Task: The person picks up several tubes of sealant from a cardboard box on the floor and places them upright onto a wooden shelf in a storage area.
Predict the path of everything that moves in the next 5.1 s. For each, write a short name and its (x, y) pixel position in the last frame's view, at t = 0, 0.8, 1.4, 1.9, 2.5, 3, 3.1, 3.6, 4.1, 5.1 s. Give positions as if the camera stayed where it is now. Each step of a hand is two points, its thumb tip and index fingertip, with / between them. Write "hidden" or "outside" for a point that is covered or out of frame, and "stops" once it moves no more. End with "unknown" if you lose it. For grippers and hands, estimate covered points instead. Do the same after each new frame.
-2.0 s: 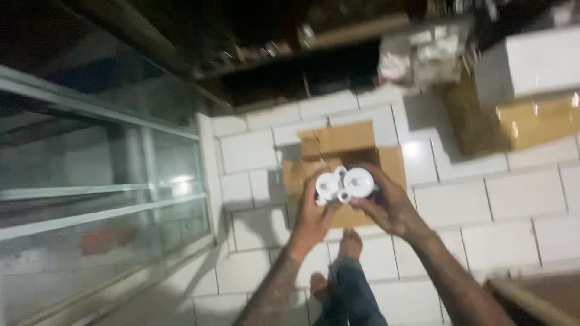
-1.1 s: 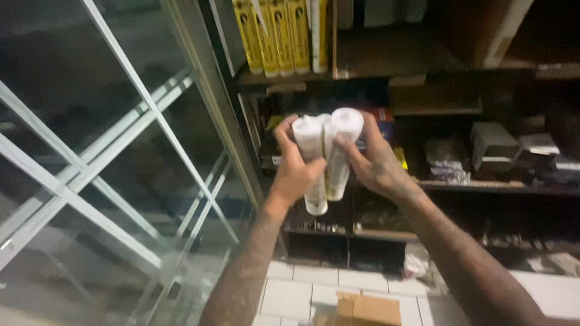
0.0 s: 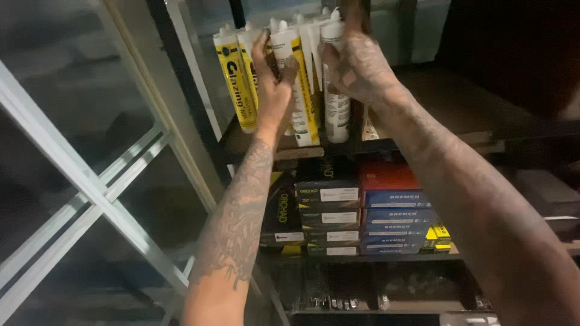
yellow and white sealant tube: (295, 87) (304, 87) (310, 85) (316, 81) (322, 86) (341, 104) (349, 118) stops
yellow and white sealant tube: (336, 85) (337, 85) (338, 85) (345, 82) (347, 86) (371, 117) stops
left hand: (294, 62)/(270, 32) (317, 113)/(291, 79) (323, 126)/(295, 97) (309, 128)/(304, 131) (326, 125)/(303, 98) (333, 136)/(310, 107) (339, 154)/(325, 135) outside outside outside

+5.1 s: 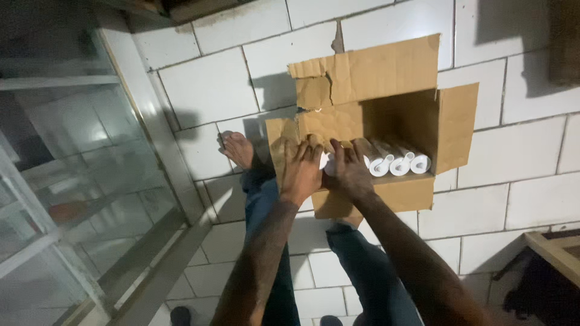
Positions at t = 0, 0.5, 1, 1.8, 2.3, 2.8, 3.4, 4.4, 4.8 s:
yellow and white sealant tube: (320, 159) (296, 205) hidden hidden hidden hidden hidden hidden hidden
yellow and white sealant tube: (337, 165) (380, 238) hidden hidden hidden hidden hidden hidden hidden
left hand: (320, 165)/(320, 146) (322, 242)/(292, 167) unknown
right hand: (318, 170)/(329, 135) (398, 165)/(390, 151) unknown

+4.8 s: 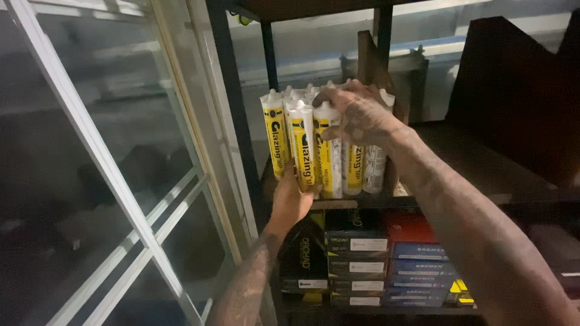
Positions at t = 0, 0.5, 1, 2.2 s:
left hand: (319, 176)/(296, 155) (310, 163)/(291, 154) (314, 188)/(309, 161) outside
right hand: (321, 141)/(319, 99) (327, 136)/(329, 94) (341, 129)/(331, 95) outside

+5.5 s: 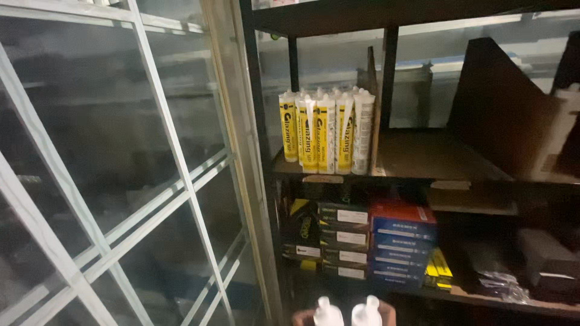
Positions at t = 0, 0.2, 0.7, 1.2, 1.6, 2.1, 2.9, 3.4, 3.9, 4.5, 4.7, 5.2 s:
yellow and white sealant tube: (328, 316) (308, 264) (278, 143) (280, 125) (280, 129) (280, 133) (282, 134) stops
yellow and white sealant tube: (366, 316) (345, 268) (304, 158) (291, 134) (292, 132) (291, 135) (291, 131) (294, 130) (294, 132) (296, 134) (296, 133) (298, 137)
left hand: (323, 289)/(315, 301) (326, 260)/(302, 241) (285, 115)/(267, 104) (285, 100)/(274, 85) (282, 106)/(277, 86) (279, 116)/(288, 98) (276, 104)/(283, 101) (279, 104)/(291, 93) (279, 108)/(288, 99) (284, 110)/(288, 97) (282, 102)/(285, 101) (290, 106)/(287, 107)
right hand: (363, 306)/(370, 294) (332, 270)/(344, 246) (296, 149)/(316, 118) (285, 120)/(293, 90) (283, 117)/(298, 88) (276, 123)/(291, 90) (280, 110)/(289, 97) (281, 112)/(299, 94) (279, 114)/(298, 96) (282, 117)/(300, 97) (282, 115)/(301, 100) (290, 118)/(300, 101)

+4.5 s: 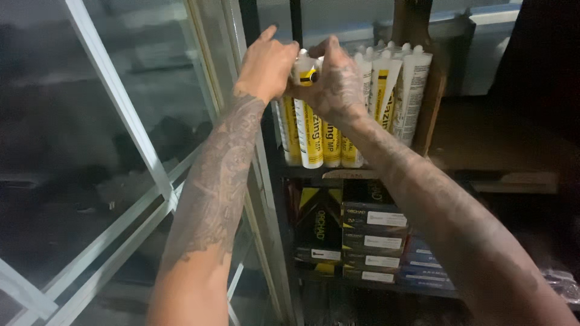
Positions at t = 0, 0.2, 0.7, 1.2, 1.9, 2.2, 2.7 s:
left hand: (286, 77)/(291, 58) (283, 67)/(288, 65) (293, 72)/(290, 73) (288, 60)/(291, 59) (282, 61)/(284, 61) (283, 64)/(283, 68) (283, 75)/(294, 64)
right hand: (287, 88)/(313, 55) (286, 86)/(316, 61) (298, 89)/(313, 63) (303, 92)/(313, 51) (301, 95)/(310, 62) (300, 96)/(305, 64) (305, 106)/(309, 61)

